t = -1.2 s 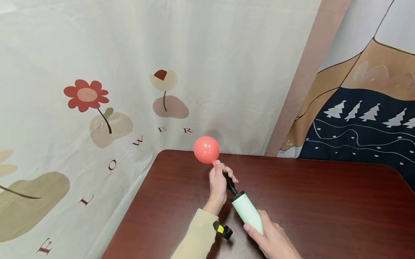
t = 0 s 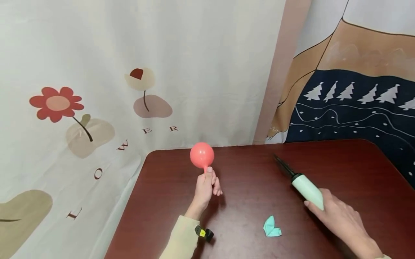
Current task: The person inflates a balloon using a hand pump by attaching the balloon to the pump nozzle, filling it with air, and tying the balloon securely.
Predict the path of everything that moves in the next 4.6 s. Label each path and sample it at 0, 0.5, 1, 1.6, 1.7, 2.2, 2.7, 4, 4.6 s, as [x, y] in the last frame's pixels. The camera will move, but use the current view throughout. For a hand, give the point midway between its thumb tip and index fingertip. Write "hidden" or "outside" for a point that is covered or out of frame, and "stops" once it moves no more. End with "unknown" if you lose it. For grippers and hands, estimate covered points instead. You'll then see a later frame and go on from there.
red balloon: [202, 155] [213, 156] [220, 157] [235, 161] [235, 163] [233, 160] [228, 160] [234, 160] [236, 169]
mint green hand pump: [306, 189] [315, 187] [307, 182] [316, 194] stops
left hand: [206, 177] [216, 180] [223, 182] [234, 189] [234, 189] [228, 191] [229, 192] [245, 177] [234, 166]
right hand: [308, 197] [320, 197] [296, 186] [232, 177] [229, 179] [227, 182] [223, 181] [239, 180] [247, 176]

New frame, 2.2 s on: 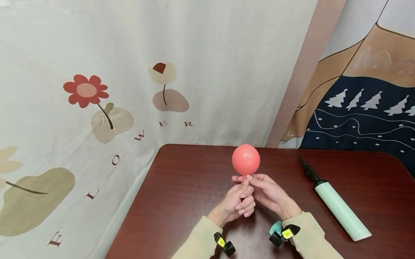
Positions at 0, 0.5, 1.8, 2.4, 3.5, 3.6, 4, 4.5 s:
red balloon: [246, 160] [240, 159] [246, 160] [247, 169] [223, 166] [222, 164] [216, 156] [222, 162]
left hand: [238, 190] [239, 191] [256, 178] [246, 166] [247, 174] [245, 173] [236, 165] [241, 170]
right hand: [238, 181] [234, 180] [250, 180] [259, 177] [256, 181] [258, 182] [276, 182] [304, 176]

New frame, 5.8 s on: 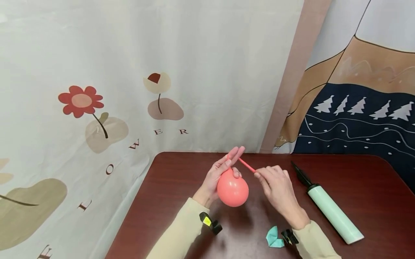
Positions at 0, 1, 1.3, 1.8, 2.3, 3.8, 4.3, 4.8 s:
red balloon: [233, 189] [247, 184] [245, 192] [241, 205] [240, 208] [244, 215] [246, 208] [244, 204]
left hand: [233, 157] [248, 183] [245, 187] [247, 187] [244, 189] [251, 197] [250, 188] [247, 183]
right hand: [249, 176] [249, 197] [250, 186] [247, 179] [246, 188] [254, 200] [255, 192] [257, 182]

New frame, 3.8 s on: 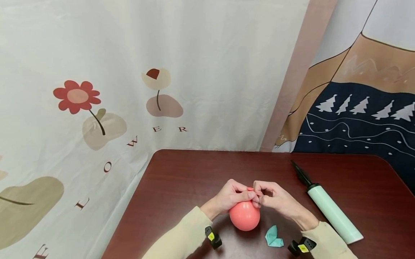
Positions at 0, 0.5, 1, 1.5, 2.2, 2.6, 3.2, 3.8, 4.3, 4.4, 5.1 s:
red balloon: [244, 215] [249, 207] [248, 204] [245, 206] [239, 210] [243, 209] [245, 207] [245, 196] [245, 183] [243, 185] [233, 186]
left hand: [252, 197] [250, 187] [247, 183] [247, 186] [246, 196] [244, 196] [246, 188] [239, 174] [231, 167] [230, 167] [222, 181]
right hand: [254, 200] [256, 192] [258, 182] [258, 183] [254, 181] [254, 182] [248, 183] [246, 180] [240, 182] stops

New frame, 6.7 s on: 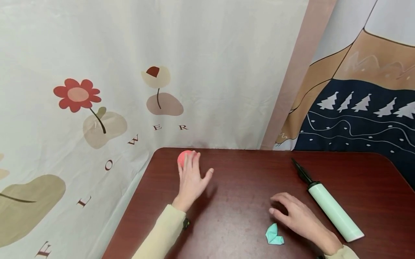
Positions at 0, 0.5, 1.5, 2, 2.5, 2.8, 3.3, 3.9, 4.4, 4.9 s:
mint green hand pump: [325, 201] [325, 201] [325, 201] [325, 201] [325, 201] [325, 201] [325, 201] [324, 197] [323, 197] [302, 201]
teal balloon: [274, 235] [274, 234] [269, 193] [262, 181] [256, 183] [245, 179] [225, 174] stops
left hand: [200, 162] [229, 189] [257, 188] [258, 185] [257, 189] [247, 184] [226, 175] [220, 171] [220, 170] [220, 167]
right hand: [264, 206] [266, 226] [262, 183] [255, 171] [248, 166] [263, 171] [307, 186] [321, 201] [320, 205] [297, 205]

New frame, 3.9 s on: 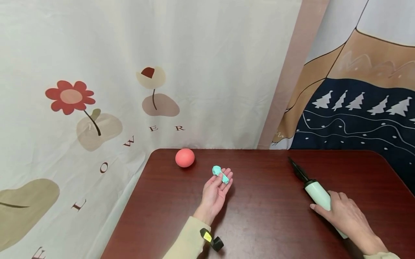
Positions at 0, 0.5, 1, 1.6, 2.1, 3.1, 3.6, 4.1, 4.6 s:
mint green hand pump: [320, 196] [319, 195] [298, 200] [277, 211] [272, 210] [265, 207] [260, 206] stops
teal balloon: [219, 173] [220, 175] [220, 173] [221, 172] [223, 171] [226, 171] [225, 169] [227, 161] [230, 158]
left hand: [218, 171] [217, 170] [217, 168] [217, 167] [220, 167] [230, 170] [230, 174] [229, 166] [233, 170]
right hand: [318, 199] [316, 203] [294, 203] [271, 217] [267, 216] [260, 212] [256, 210] [255, 204] [255, 206]

